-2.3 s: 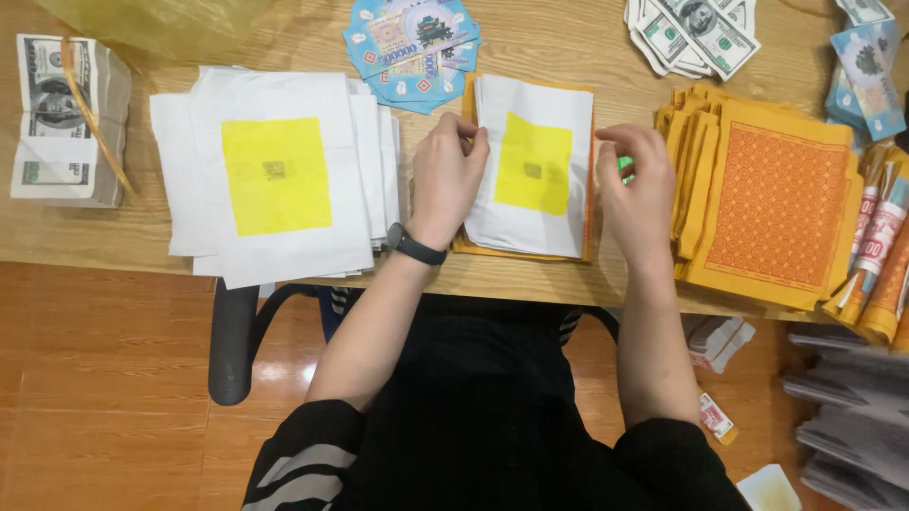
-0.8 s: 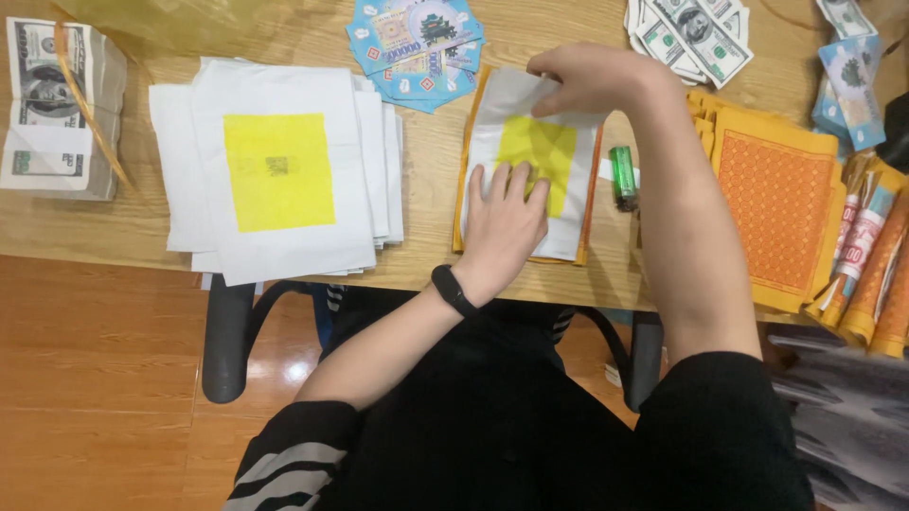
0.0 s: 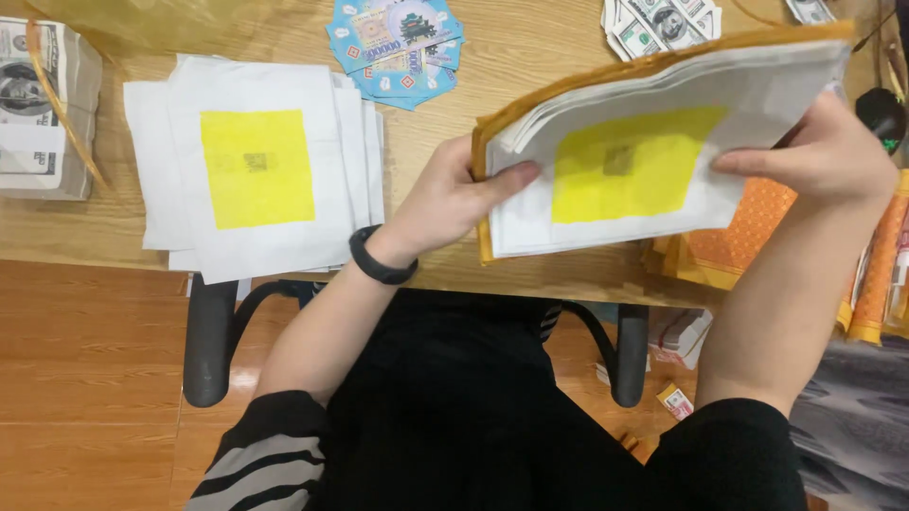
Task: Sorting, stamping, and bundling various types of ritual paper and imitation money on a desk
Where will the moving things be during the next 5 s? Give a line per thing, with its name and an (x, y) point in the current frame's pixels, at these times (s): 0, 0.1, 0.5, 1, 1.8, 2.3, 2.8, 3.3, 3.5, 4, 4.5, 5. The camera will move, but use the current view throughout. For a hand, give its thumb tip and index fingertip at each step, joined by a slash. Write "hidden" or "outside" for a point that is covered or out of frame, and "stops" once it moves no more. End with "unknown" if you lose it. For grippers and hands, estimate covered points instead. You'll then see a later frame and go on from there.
sheaf of white-and-yellow joss paper with orange backing: (639, 159) (634, 186) (651, 276) (540, 200) (479, 229) (482, 216) (468, 192) (309, 147) (294, 150) (282, 157) (255, 157) (255, 157)
green lighter: (604, 170) (604, 170) (604, 170) (604, 170) (604, 170) (604, 170) (604, 170) (604, 170) (604, 170) (604, 170) (601, 158) (292, 116)
left hand: (532, 174)/(536, 163) (524, 185)/(546, 165) (534, 258)/(577, 209) (543, 185)/(549, 164) (476, 183)/(481, 171) (477, 170)/(481, 157) (441, 138)/(436, 137) (46, 149)/(181, 93) (49, 149)/(120, 125) (90, 180)/(75, 138) (284, 174)/(297, 163) (344, 213)/(340, 210)
right hand: (724, 158)/(717, 92) (737, 174)/(708, 129) (729, 177)/(692, 189) (556, 167)/(568, 112) (654, 45)/outside (634, 4)/outside (515, 240)/(507, 189) (391, 131)/(378, 101) (353, 130)/(347, 93) (380, 115)/(380, 82) (591, 161)/(608, 158) (303, 125)/(293, 108)

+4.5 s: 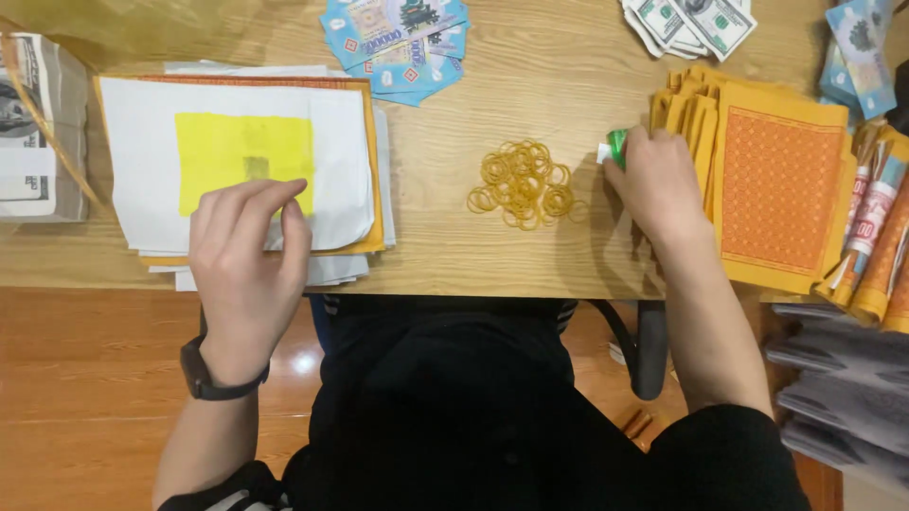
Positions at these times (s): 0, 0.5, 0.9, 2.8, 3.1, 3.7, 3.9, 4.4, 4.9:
green lighter: (619, 150) (290, 129) (262, 139) stops
stack of red-and-white joss notes with red band: hidden hidden hidden hidden hidden hidden outside (583, 159) (586, 172)
stack of red-and-white joss notes: hidden hidden hidden hidden hidden hidden outside (589, 160) (594, 173)
left hand: (286, 201)/(298, 189) (351, 236)/(347, 232) (426, 262)/(415, 266) unknown
right hand: (609, 156)/(627, 151) (302, 145)/(290, 130) (506, 134)/(517, 127) outside outside unknown

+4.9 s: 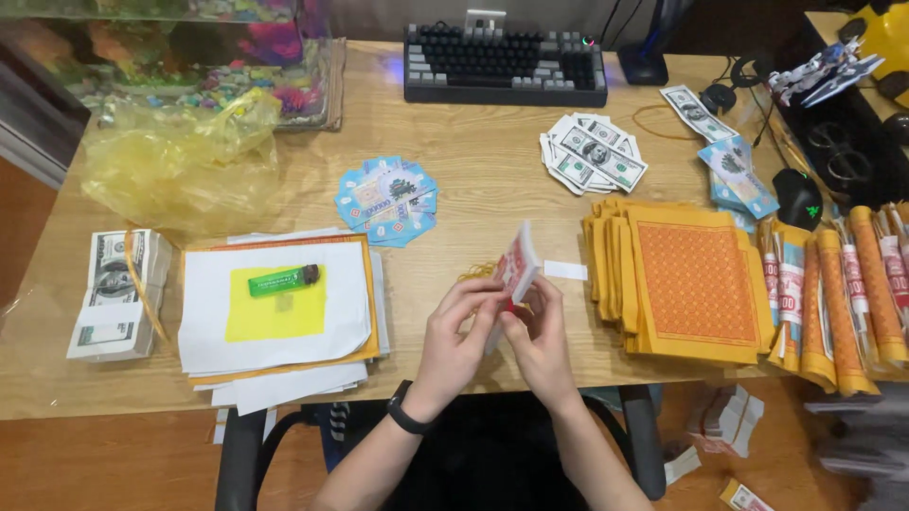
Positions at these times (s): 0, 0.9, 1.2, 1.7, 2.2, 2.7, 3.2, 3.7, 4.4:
stack of red-and-white joss notes with red band: (511, 277) (491, 270) (461, 262) (433, 301) (443, 298) (441, 300) (453, 317) (431, 332) (431, 299)
stack of red-and-white joss notes: (517, 277) (495, 269) (467, 261) (439, 300) (447, 298) (470, 301) (479, 316) (461, 322) (591, 278)
left hand: (496, 301)/(509, 292) (509, 311)/(488, 270) (468, 303)/(468, 288) (458, 341)/(444, 314) (452, 335)/(448, 323) (452, 339)/(454, 335) (453, 342)/(459, 321) (437, 325)/(446, 308) (406, 314)/(407, 303)
right hand: (499, 314)/(525, 273) (496, 307)/(504, 293) (468, 313)/(470, 282) (466, 338)/(469, 316) (466, 340)/(469, 320) (482, 329)/(484, 312) (461, 338)/(481, 309) (467, 326)/(459, 304) (620, 281)/(636, 259)

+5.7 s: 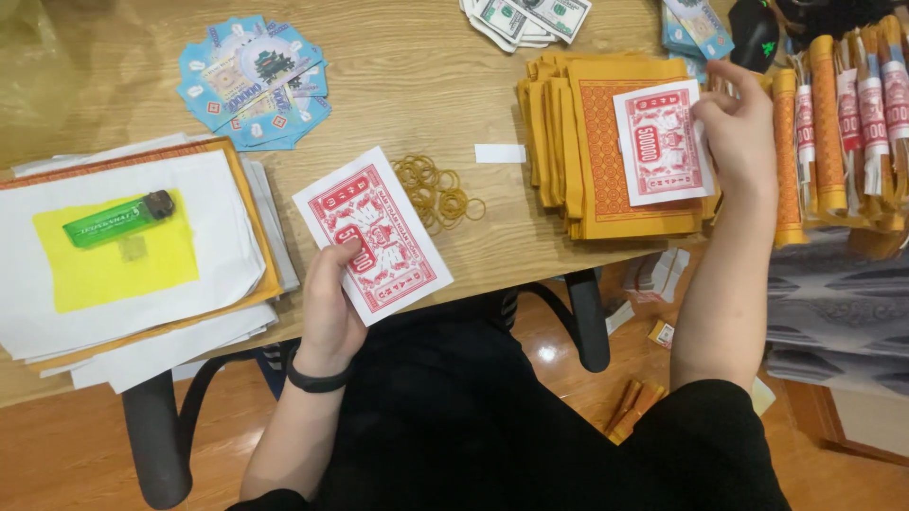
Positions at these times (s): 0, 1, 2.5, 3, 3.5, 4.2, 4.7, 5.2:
green lighter: (119, 219) (119, 219) (688, 91) (675, 127) (415, 210) (369, 254) (374, 282) (373, 236)
stack of red-and-white joss notes with red band: (372, 236) (369, 228) (369, 275) (374, 273) (358, 254) (376, 239) (395, 240) (388, 247)
stack of red-and-white joss notes: (663, 143) (640, 161) stops
left hand: (355, 244)/(367, 225) (360, 232)/(366, 216) (356, 250)/(394, 230) (365, 245)/(403, 225) (322, 215)/(376, 181) (337, 214)/(385, 175) (361, 222)/(400, 200) (336, 218)/(400, 198)
right hand: (698, 106)/(706, 65) (335, 155)/(313, 150) (677, 109)/(663, 101) (646, 143)/(661, 102) (414, 216)/(409, 202) (380, 268)/(377, 247) (387, 272)/(372, 267) (382, 257)/(380, 228)

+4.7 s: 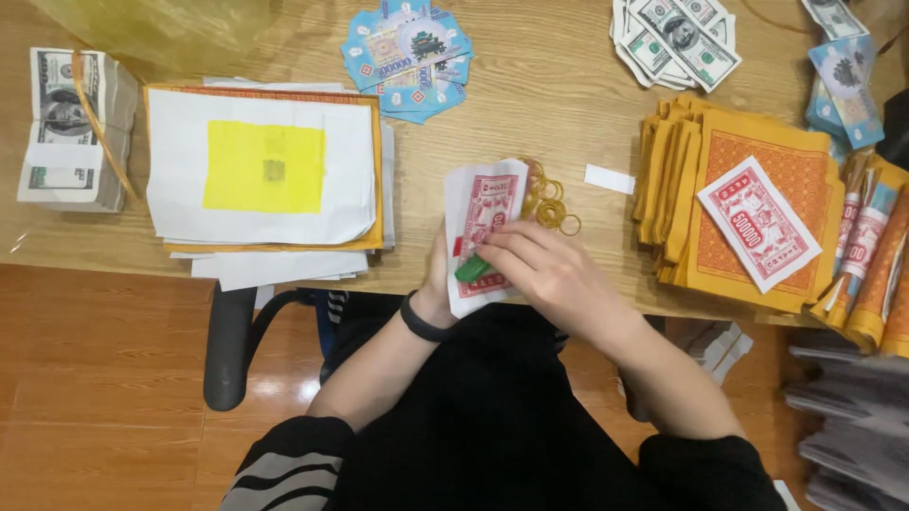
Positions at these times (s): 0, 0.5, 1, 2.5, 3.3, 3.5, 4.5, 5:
green lighter: (479, 263) (484, 222) (480, 269) (502, 201) (488, 216) (487, 211) (492, 205) (480, 218)
stack of red-and-white joss notes with red band: (483, 236) (485, 237) (484, 245) (487, 225) (500, 221) (504, 218) hidden hidden
left hand: (457, 210)/(498, 200) (447, 198)/(509, 196) (450, 209)/(516, 209) (451, 145)/(513, 142) (449, 156)/(512, 157) (447, 155)/(512, 156) unknown
right hand: (493, 257)/(480, 249) (485, 243)/(491, 217) (482, 264)/(472, 256) (504, 222)/(506, 190) (500, 219)/(497, 201) (499, 211)/(500, 194) (500, 207)/(500, 192) (501, 219)/(492, 206)

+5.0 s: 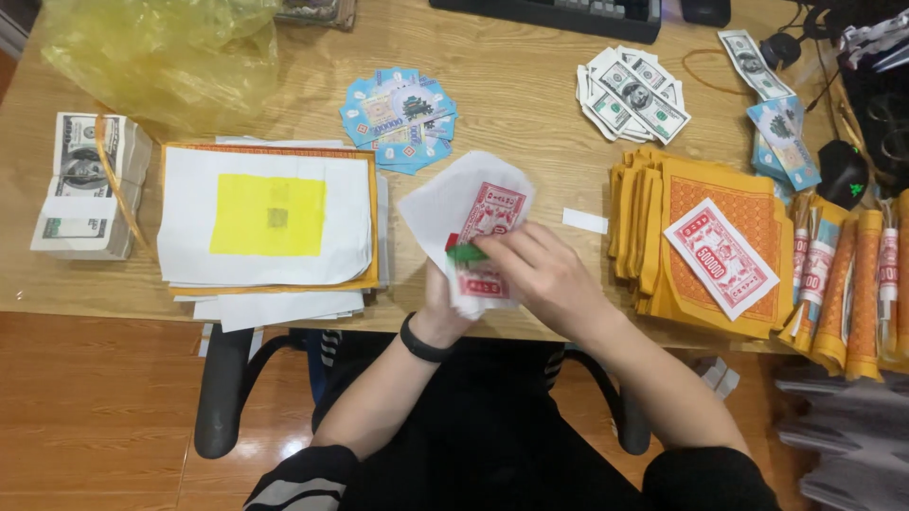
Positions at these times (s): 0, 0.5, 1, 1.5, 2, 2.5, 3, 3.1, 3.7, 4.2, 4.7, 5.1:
green lighter: (470, 253) (483, 288) (478, 252) (465, 249) (488, 271) (506, 269) (496, 270) (490, 281) (485, 254) (482, 238) (478, 234) (502, 224)
stack of red-and-white joss notes with red band: hidden hidden hidden hidden hidden hidden hidden hidden hidden (482, 238) (481, 239) (495, 216)
right hand: (489, 254)/(480, 242) (487, 279)/(477, 266) (487, 267)/(483, 249) (479, 258)/(478, 242) (508, 261)/(502, 262) (514, 263)/(508, 255) (506, 275)/(507, 263) (507, 281)/(509, 270) (495, 270)/(502, 255) (486, 262)/(500, 248) (477, 258)/(495, 241) (487, 246)/(512, 218)

